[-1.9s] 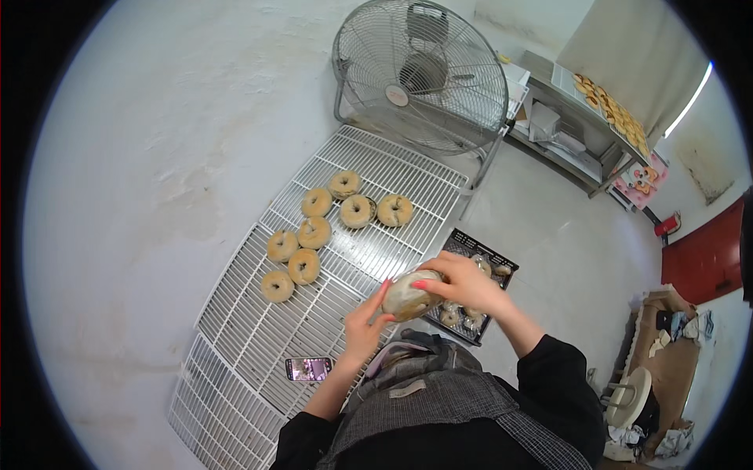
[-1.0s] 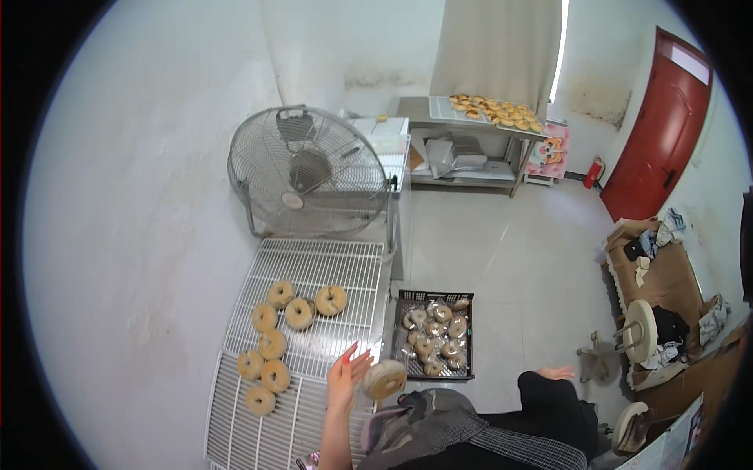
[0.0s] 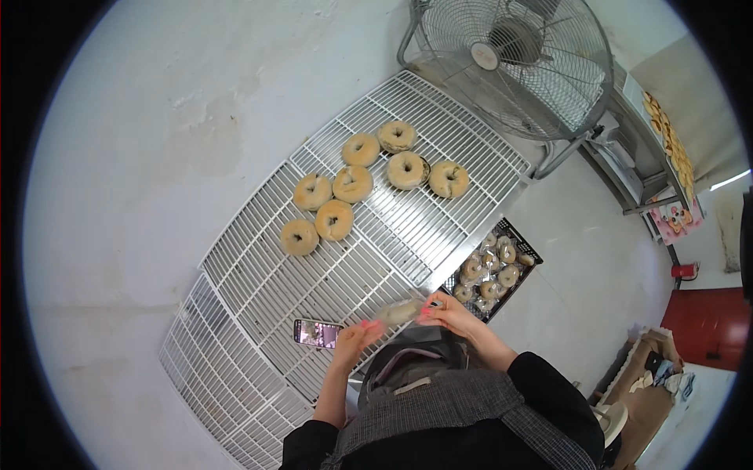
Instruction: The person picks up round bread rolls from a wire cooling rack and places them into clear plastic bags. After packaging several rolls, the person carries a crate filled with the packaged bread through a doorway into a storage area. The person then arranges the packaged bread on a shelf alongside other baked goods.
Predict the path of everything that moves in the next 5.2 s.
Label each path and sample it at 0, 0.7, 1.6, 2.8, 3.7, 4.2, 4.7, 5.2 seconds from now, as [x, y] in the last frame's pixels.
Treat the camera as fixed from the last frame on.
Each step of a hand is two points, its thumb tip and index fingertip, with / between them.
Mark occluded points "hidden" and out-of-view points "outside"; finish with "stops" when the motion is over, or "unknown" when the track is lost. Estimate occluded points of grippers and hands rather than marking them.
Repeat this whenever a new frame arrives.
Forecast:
round bread roll: [400, 313] [473, 278] hidden hidden hidden hidden hidden hidden
round bread roll: [448, 180] [448, 180] [461, 284] [451, 316] [448, 310] [412, 316] [411, 300] [492, 264]
clear plastic bag: [398, 313] [472, 277] hidden hidden hidden hidden hidden hidden
clear plastic bag: hidden hidden [411, 324] [448, 305] [447, 305] [412, 315] [409, 298] [492, 264]
left hand: [358, 320]/[376, 322] [425, 272]/[418, 268] [393, 333]/[395, 331] [441, 287]/[454, 273] [425, 283]/[440, 272] [370, 325]/[387, 325] [377, 289]/[374, 282] [419, 292]/[417, 284]
right hand: [427, 303]/[423, 303] [497, 272]/[507, 260] [474, 302]/[467, 277] [469, 301]/[476, 284] [478, 293]/[468, 284] [442, 301]/[440, 309] [428, 273]/[421, 259] [508, 255]/[514, 247]

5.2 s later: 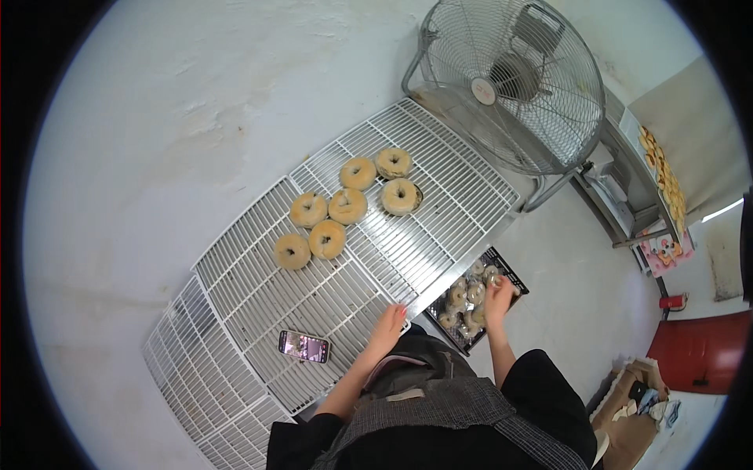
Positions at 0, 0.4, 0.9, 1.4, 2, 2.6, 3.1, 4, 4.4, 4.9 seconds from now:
round bread roll with dark filling: [400, 196] [402, 197] [429, 261] [478, 313] [465, 350] [454, 364] [451, 340] [401, 337] [386, 329] [388, 317]
clear plastic bag: hidden hidden [411, 371] [403, 313] [434, 335] [441, 343] [439, 325] [399, 331] [387, 330] [387, 316]
left hand: [402, 315]/[401, 307] [375, 409]/[381, 394] [382, 390]/[390, 368] [391, 323]/[389, 326] [422, 341]/[423, 315] [443, 313]/[451, 296] [413, 293]/[430, 284] [354, 312]/[372, 306] [347, 338]/[357, 339] [352, 309]/[357, 306]
right hand: [492, 284]/[498, 277] [396, 208]/[404, 194] [430, 266]/[453, 235] [485, 315]/[488, 287] [473, 341]/[468, 317] [455, 316]/[460, 302] [477, 371]/[481, 364] [445, 327]/[427, 318] [419, 324]/[415, 326] [413, 298]/[409, 286]

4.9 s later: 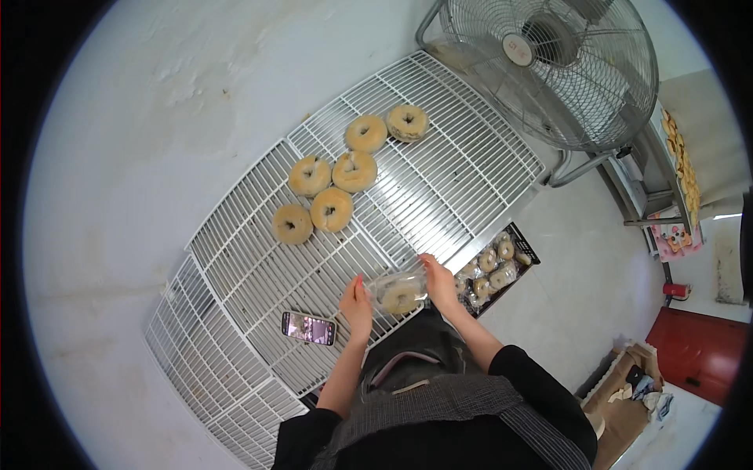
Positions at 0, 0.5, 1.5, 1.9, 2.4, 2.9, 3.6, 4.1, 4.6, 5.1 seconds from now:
round bread roll with dark filling: [400, 297] [452, 287] hidden hidden hidden hidden hidden hidden hidden hidden
round bread roll: [332, 210] [332, 210] [358, 239] [478, 337] [493, 338] [452, 335] [455, 331] [426, 321] [403, 315] [398, 300]
clear plastic bag: [398, 293] [451, 284] hidden hidden hidden hidden hidden hidden hidden hidden
clear plastic bag: hidden hidden [395, 354] [439, 288] [468, 326] [449, 321] [455, 321] [424, 315] [404, 313] [398, 297]
left hand: [360, 286]/[366, 281] [430, 286]/[425, 278] [376, 374]/[381, 369] [427, 285]/[417, 283] [463, 348]/[475, 309] [440, 305]/[455, 294] [443, 297]/[459, 289] [378, 313]/[391, 296] [360, 326]/[378, 327] [369, 286]/[367, 279]
right hand: [426, 273]/[423, 260] [445, 300]/[457, 275] [363, 255]/[359, 229] [495, 356]/[494, 320] [506, 340]/[500, 323] [471, 327]/[481, 314] [495, 374]/[494, 372] [471, 310]/[461, 305] [438, 306]/[432, 312] [427, 280]/[424, 267]

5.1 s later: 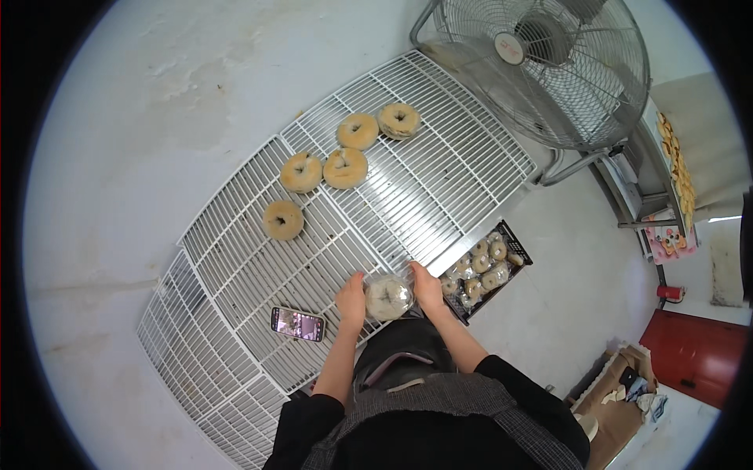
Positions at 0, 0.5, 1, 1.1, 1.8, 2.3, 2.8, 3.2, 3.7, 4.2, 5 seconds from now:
round bread roll: [387, 297] [482, 264] hidden hidden hidden hidden hidden hidden hidden hidden hidden
round bread roll: [345, 168] [345, 168] [342, 168] [341, 170] [448, 347] [456, 324] [434, 340] [438, 326] [417, 311] [392, 308] [456, 287]
clear plastic bag: [387, 295] [482, 264] hidden hidden hidden hidden hidden hidden hidden hidden hidden
clear plastic bag: hidden hidden hidden hidden [407, 316] [434, 323] [432, 327] [435, 315] [413, 302] [393, 306] [451, 283]
left hand: [358, 283]/[356, 276] [401, 333]/[403, 321] [373, 411]/[370, 374] [370, 407]/[370, 380] [404, 307]/[397, 303] [432, 336]/[437, 303] [423, 297]/[434, 280] [422, 288]/[439, 271] [376, 294]/[385, 282] [346, 308]/[367, 314] [418, 278]/[423, 274]
right hand: [416, 277]/[413, 264] [528, 276]/[535, 269] [358, 194]/[356, 172] [348, 191]/[347, 166] [471, 357]/[467, 322] [472, 304]/[472, 287] [444, 309]/[450, 292] [515, 353]/[517, 348] [453, 294]/[447, 291] [423, 299]/[421, 298] [495, 269]/[503, 258]

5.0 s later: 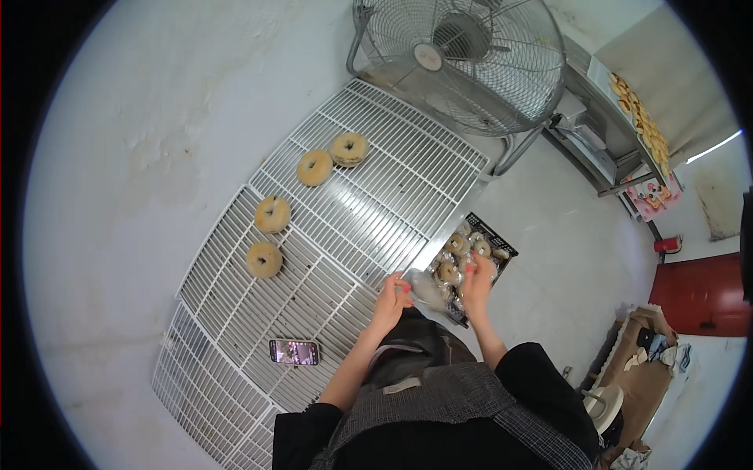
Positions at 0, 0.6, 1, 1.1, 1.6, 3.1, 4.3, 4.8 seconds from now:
round bread roll: [264, 260] [264, 260] [309, 279] [352, 274] [440, 325] [411, 335] [379, 323] [376, 326]
clear plastic bag: hidden hidden [369, 362] [371, 351] [412, 334] [411, 325] [378, 321] [377, 325]
left hand: [396, 290]/[401, 286] [382, 405]/[382, 387] [349, 378]/[353, 373] [346, 358]/[349, 355] [395, 337]/[387, 330] [400, 297]/[417, 293] [333, 325]/[354, 330] [333, 333]/[355, 335]
right hand: [468, 267]/[473, 256] [307, 277]/[296, 260] [324, 290]/[314, 272] [365, 289]/[361, 270] [459, 339]/[455, 314] [500, 363]/[499, 363] [504, 364]/[501, 369] [410, 318]/[401, 321]

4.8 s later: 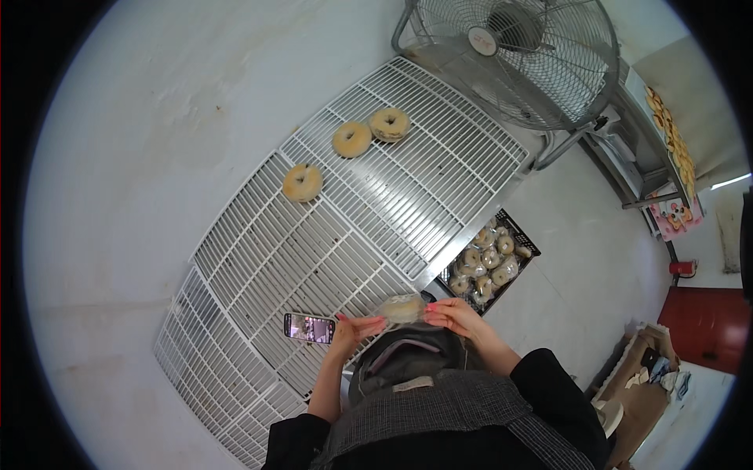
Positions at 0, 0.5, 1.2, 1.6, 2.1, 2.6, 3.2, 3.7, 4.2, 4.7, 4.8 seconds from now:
round bread roll: [401, 309] [397, 289] hidden hidden hidden hidden hidden hidden hidden hidden hidden
round bread roll: [302, 183] [302, 183] [302, 183] [302, 183] [339, 232] [463, 315] [482, 324] [451, 325] [438, 316] [408, 300] [402, 306]
clear plastic bag: [401, 308] [394, 286] hidden hidden hidden hidden hidden hidden hidden hidden hidden
clear plastic bag: hidden hidden hidden [410, 351] [385, 349] [420, 285] [471, 319] [447, 314] [435, 308] [405, 297] [399, 306]
left hand: [354, 312]/[376, 317] [358, 274]/[359, 269] [420, 326]/[417, 311] [391, 379]/[391, 357] [357, 356]/[359, 358] [410, 288]/[407, 278] [461, 328]/[464, 297] [445, 294]/[454, 280] [410, 274]/[429, 272] [364, 316]/[371, 313] [358, 320]/[375, 319]
right hand: [436, 303]/[426, 306] [421, 258]/[418, 246] [483, 309]/[488, 282] [367, 242]/[365, 218] [351, 252]/[339, 228] [478, 326]/[480, 297] [491, 310]/[496, 296] [460, 298]/[464, 286] [497, 335]/[497, 330] [439, 295]/[433, 299] [435, 294]/[427, 302]

